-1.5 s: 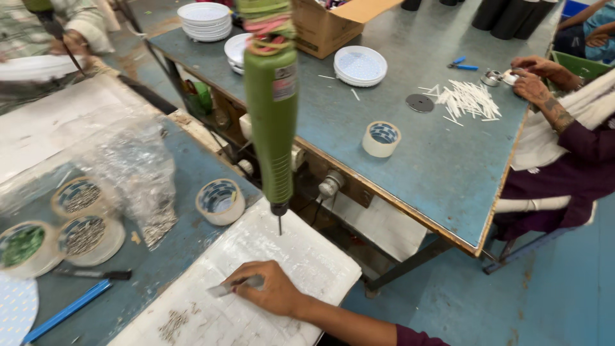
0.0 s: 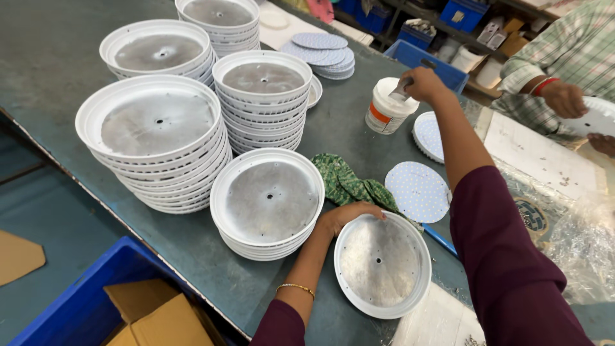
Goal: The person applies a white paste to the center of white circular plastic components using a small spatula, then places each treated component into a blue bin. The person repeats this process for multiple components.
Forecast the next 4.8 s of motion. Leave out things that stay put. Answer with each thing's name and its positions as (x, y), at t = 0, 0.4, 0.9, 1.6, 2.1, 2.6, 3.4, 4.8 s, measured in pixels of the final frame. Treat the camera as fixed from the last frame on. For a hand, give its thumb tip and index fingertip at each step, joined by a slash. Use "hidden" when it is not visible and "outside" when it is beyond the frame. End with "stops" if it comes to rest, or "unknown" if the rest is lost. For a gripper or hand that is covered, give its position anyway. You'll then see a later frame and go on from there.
small metal spatula: (401, 89) (408, 85) (414, 78) (437, 86) (387, 202) (390, 215) (413, 191) (406, 263)
white round plastic housing with metal center: (381, 263) (383, 263) (394, 247) (384, 208) (378, 206) (383, 208) (394, 218) (410, 223)
left hand: (386, 213)/(393, 220) (389, 213)/(398, 221) (388, 195)/(396, 202) (364, 171)/(379, 176) (359, 169)/(371, 173) (365, 175)/(373, 177) (394, 184)/(394, 176) (413, 206)/(404, 192)
right hand: (397, 87)/(388, 77) (398, 84)/(398, 79) (409, 69)/(412, 62) (440, 89)/(441, 76) (393, 207)/(392, 187) (398, 229)/(396, 213) (407, 198)/(410, 186) (400, 265)/(399, 254)

